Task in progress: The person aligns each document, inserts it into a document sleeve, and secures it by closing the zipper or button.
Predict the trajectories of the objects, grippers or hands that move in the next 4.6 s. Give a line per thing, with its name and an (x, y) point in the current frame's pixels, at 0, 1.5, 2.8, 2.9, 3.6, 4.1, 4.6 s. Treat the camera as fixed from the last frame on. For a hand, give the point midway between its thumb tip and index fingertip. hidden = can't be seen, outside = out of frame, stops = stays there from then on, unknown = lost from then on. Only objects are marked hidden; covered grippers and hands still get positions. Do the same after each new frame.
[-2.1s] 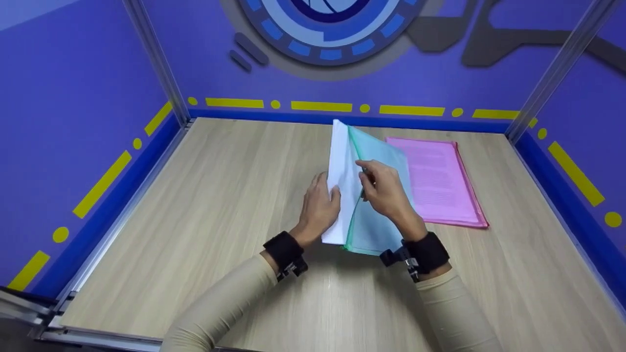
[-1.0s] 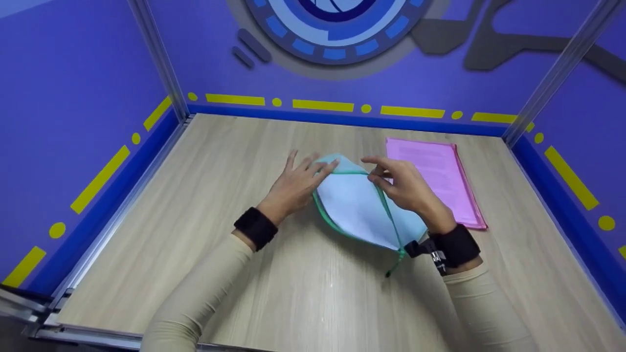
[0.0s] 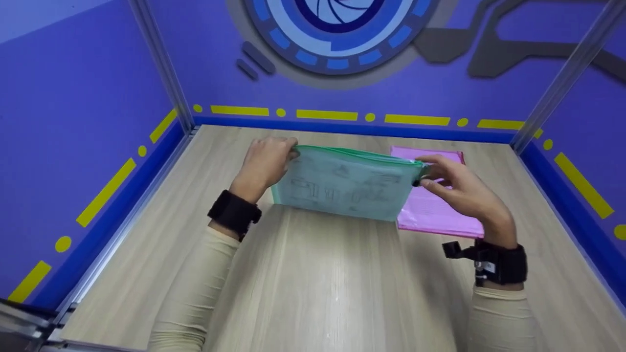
green translucent zipper document sleeve: (346, 184) (327, 181) stops
white printed paper document: (344, 187) (325, 183) stops
left hand: (300, 158) (389, 173) (374, 167) stops
right hand: (421, 176) (403, 182) (402, 185) (403, 184) (406, 182) stops

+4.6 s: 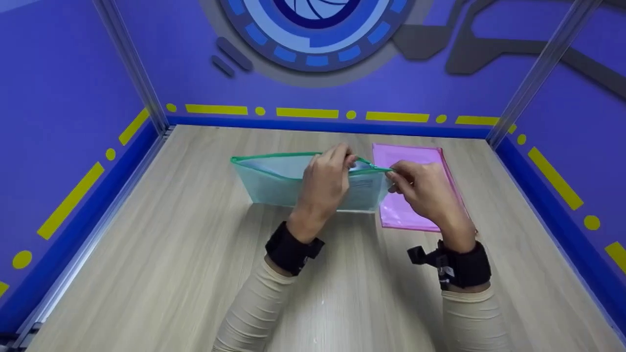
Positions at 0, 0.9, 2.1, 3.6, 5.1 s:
green translucent zipper document sleeve: (309, 183) (302, 184) (294, 191) (311, 186) (340, 193)
white printed paper document: (307, 183) (300, 185) (288, 192) (309, 187) (340, 195)
left hand: (359, 162) (373, 172) (363, 172) (356, 163) (343, 156)
right hand: (390, 180) (376, 183) (369, 187) (373, 183) (393, 179)

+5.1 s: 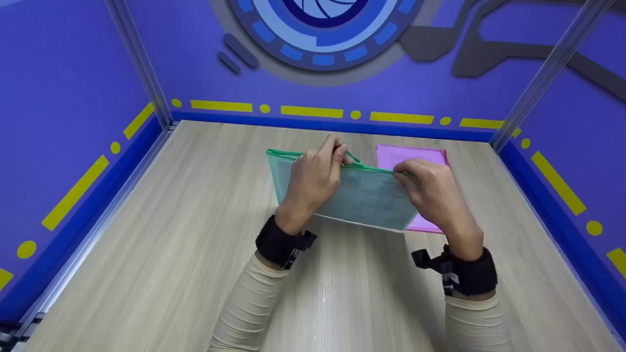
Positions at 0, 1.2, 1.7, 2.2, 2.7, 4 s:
green translucent zipper document sleeve: (344, 192) (353, 193) (358, 192) (358, 191) (362, 193) (385, 203)
white printed paper document: (344, 194) (353, 195) (358, 194) (358, 193) (362, 195) (383, 205)
left hand: (348, 154) (339, 150) (333, 148) stops
right hand: (397, 179) (411, 176) (414, 175) (416, 175) (416, 176) (394, 185)

